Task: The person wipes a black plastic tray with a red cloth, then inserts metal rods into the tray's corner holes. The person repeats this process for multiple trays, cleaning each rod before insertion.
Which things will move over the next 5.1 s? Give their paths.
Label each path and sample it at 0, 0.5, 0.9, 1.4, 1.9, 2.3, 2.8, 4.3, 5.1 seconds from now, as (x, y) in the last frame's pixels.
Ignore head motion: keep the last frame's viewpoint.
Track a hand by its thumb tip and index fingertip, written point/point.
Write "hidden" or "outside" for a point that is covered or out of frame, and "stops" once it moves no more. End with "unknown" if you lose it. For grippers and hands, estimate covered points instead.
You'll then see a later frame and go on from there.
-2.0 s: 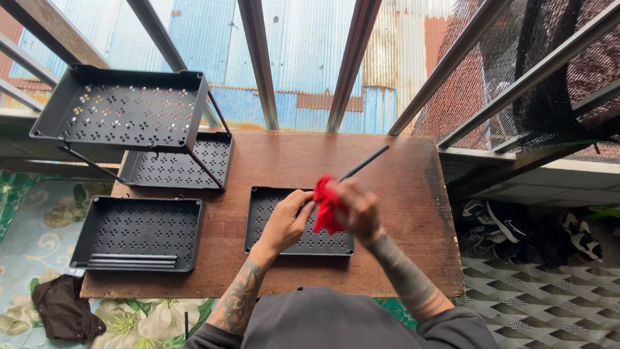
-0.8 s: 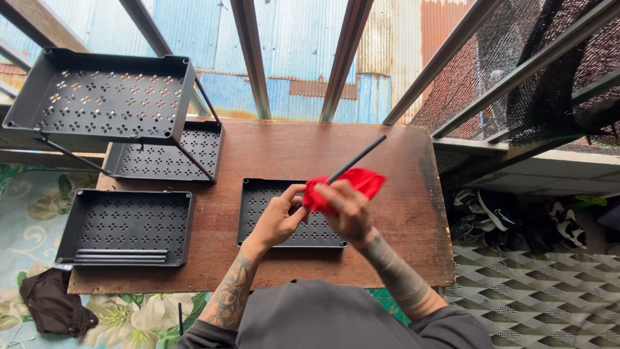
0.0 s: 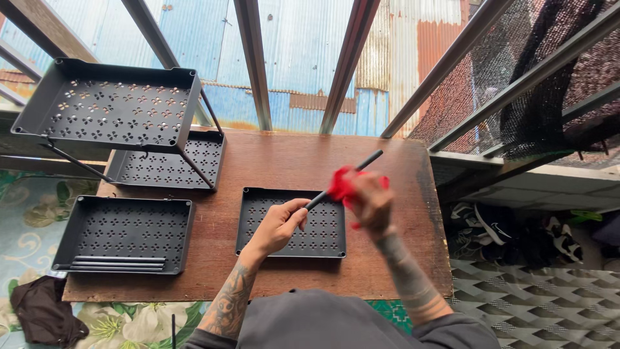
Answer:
red cloth: (345, 185) (344, 193) (346, 187) (354, 193) (335, 193) (317, 200) (321, 205) (325, 239) (320, 215)
black metal rod: (337, 185) (343, 179) (338, 181) (341, 183) (330, 183) (332, 178) (337, 184) (300, 192) (334, 183)
left hand: (306, 211)/(315, 204) (309, 210)/(312, 199) (306, 214)/(306, 207) (302, 209)/(305, 203) (302, 209)/(302, 196) (297, 204)/(302, 204) (300, 209)/(302, 205) (289, 194)/(279, 172) (308, 215)/(314, 208)
right hand: (347, 185)/(347, 174) (327, 207)/(324, 193) (332, 197)/(334, 183) (325, 204)/(327, 189) (317, 203)/(313, 189) (323, 203)/(322, 185) (328, 203)/(323, 189) (323, 217)/(318, 206) (331, 203)/(327, 189)

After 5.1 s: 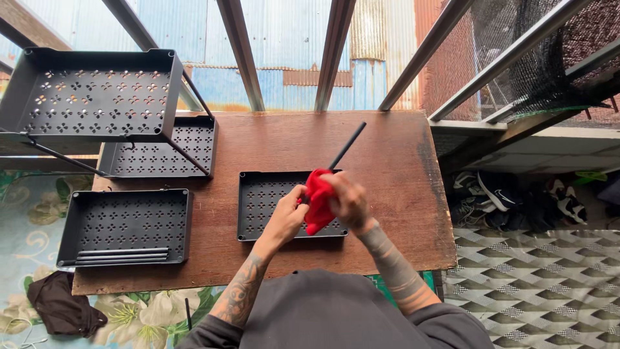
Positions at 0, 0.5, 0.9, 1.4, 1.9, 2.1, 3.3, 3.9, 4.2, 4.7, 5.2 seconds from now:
red cloth: (319, 201) (314, 200) (317, 197) (322, 193) (325, 186) (346, 177) (333, 185) (337, 184) (338, 187) (337, 187) (336, 169)
black metal rod: (332, 167) (337, 175) (337, 175) (338, 175) (336, 181) (339, 185) (338, 186) (336, 181) (336, 184) (333, 183) (334, 176)
left hand: (307, 202)/(312, 194) (311, 210)/(317, 203) (311, 208)/(317, 211) (314, 208)/(320, 206) (314, 210)/(317, 212) (316, 211)/(318, 214) (323, 212)/(325, 207) (317, 209)/(319, 202) (311, 212)/(315, 208) (314, 211)/(315, 205) (313, 205)/(312, 195)
right hand: (330, 188)/(324, 174) (325, 198)/(318, 182) (327, 200)/(317, 183) (338, 189)/(329, 172) (367, 182)/(345, 166) (368, 157)/(362, 143) (360, 155)/(359, 145) (355, 159)/(353, 150) (368, 149)/(362, 139) (360, 151)/(358, 140) (365, 156)/(355, 133)

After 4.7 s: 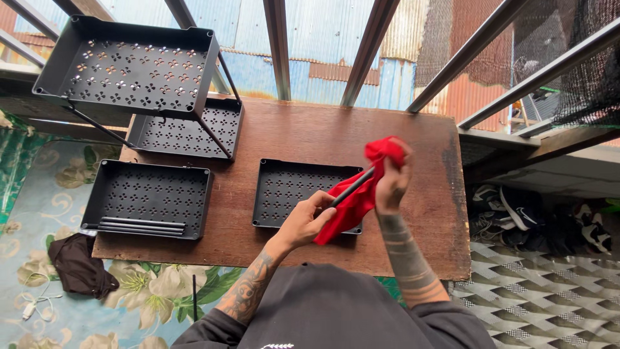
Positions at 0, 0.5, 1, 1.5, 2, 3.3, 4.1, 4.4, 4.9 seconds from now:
red cloth: (358, 190) (361, 171) (349, 174) (312, 204) (320, 223) (365, 175) (371, 175) (371, 179) (405, 195)
black metal rod: (356, 185) (357, 178) (351, 179) (319, 178) (323, 198) (371, 176) (368, 183) (375, 186) (333, 154)
left hand: (332, 210)/(334, 205) (333, 205)/(333, 195) (331, 199)/(338, 205) (304, 168)/(312, 158) (309, 170)/(317, 164) (349, 210)/(351, 205) (343, 210)/(342, 207) (342, 213)/(343, 212) (318, 190)/(321, 183)
right hand: (387, 156)/(387, 144) (394, 162)/(386, 137) (367, 154)/(363, 142) (318, 206)/(307, 194) (320, 210)/(312, 203) (380, 166)/(379, 158) (392, 156)/(392, 147) (413, 154)/(417, 145) (418, 191)/(424, 181)

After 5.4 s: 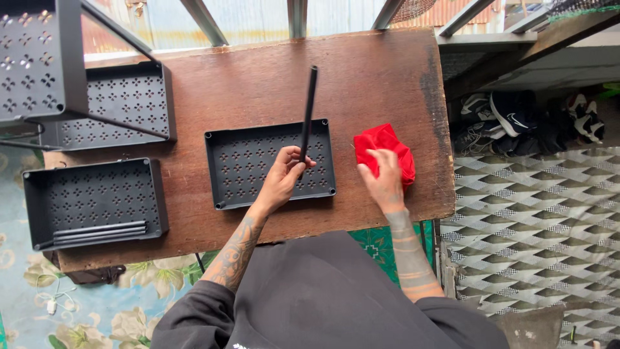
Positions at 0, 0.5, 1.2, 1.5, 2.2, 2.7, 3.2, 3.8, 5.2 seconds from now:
black metal rod: (307, 118) (365, 132) (335, 116) (334, 117) (324, 109) (332, 119) (332, 120) (334, 116) (323, 114)
left hand: (302, 162)/(304, 153) (326, 148)/(330, 135) (319, 126)/(321, 119) (321, 124)/(323, 117) (326, 128)/(328, 122) (328, 129)/(328, 124) (329, 129)/(329, 123) (329, 130)/(329, 125) (325, 126)/(325, 110)
right hand: (360, 169)/(368, 152) (341, 136)/(340, 131) (322, 118)/(324, 115) (321, 117)/(325, 115) (335, 114)/(336, 113) (342, 127)/(346, 121) (345, 123)/(349, 120) (345, 120)/(349, 119) (324, 112)/(331, 106)

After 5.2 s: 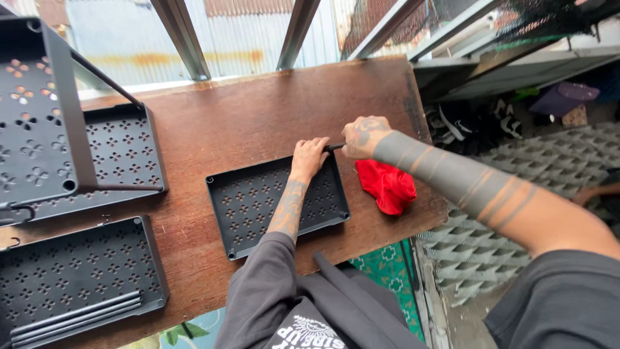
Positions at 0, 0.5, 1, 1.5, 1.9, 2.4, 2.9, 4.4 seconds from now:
red cloth: (387, 186) (387, 186) (387, 186) (387, 186) (387, 186) (387, 186) (387, 186) (381, 221)
black metal rod: (341, 145) (366, 137) stops
black metal rod: (76, 311) (76, 311) (76, 311) (76, 311) (76, 311) (91, 299) (126, 284) (363, 199)
left hand: (328, 153)/(327, 137) (295, 207)/(286, 184) (241, 275)/(226, 260) (137, 315)/(123, 305) (123, 307)/(112, 296) (131, 296)/(121, 282) (157, 262)/(158, 245) (339, 215)/(339, 196)
right hand: (345, 145)/(348, 138) (397, 161)/(400, 147) (277, 242)/(270, 240) (152, 282)/(149, 279) (153, 267)/(148, 264) (158, 270)/(156, 266) (180, 260)/(179, 251) (391, 222)/(384, 209)

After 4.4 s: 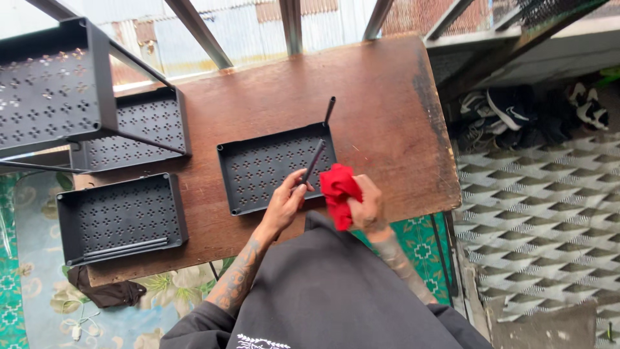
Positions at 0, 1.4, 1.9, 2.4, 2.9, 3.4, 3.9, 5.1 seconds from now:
red cloth: (339, 193) (212, 183) (204, 192) (239, 168) (213, 180) (217, 184) (221, 173) (200, 184)
black metal rod: (311, 167) hidden hidden (160, 233) (160, 232) (159, 231) (159, 231) (134, 207)
left hand: (303, 188)/(306, 171) (213, 214)/(222, 212) (210, 210)/(217, 218) (219, 219)/(226, 219) (216, 217)/(223, 209) (210, 220)/(220, 212) (218, 218)/(226, 220) (156, 197)/(167, 190)
right hand: (350, 195)/(344, 182) (235, 183)/(236, 159) (221, 182)/(224, 163) (260, 170)/(258, 153) (239, 180)/(245, 156) (241, 179)/(246, 159) (246, 174)/(249, 151) (209, 183)/(206, 179)

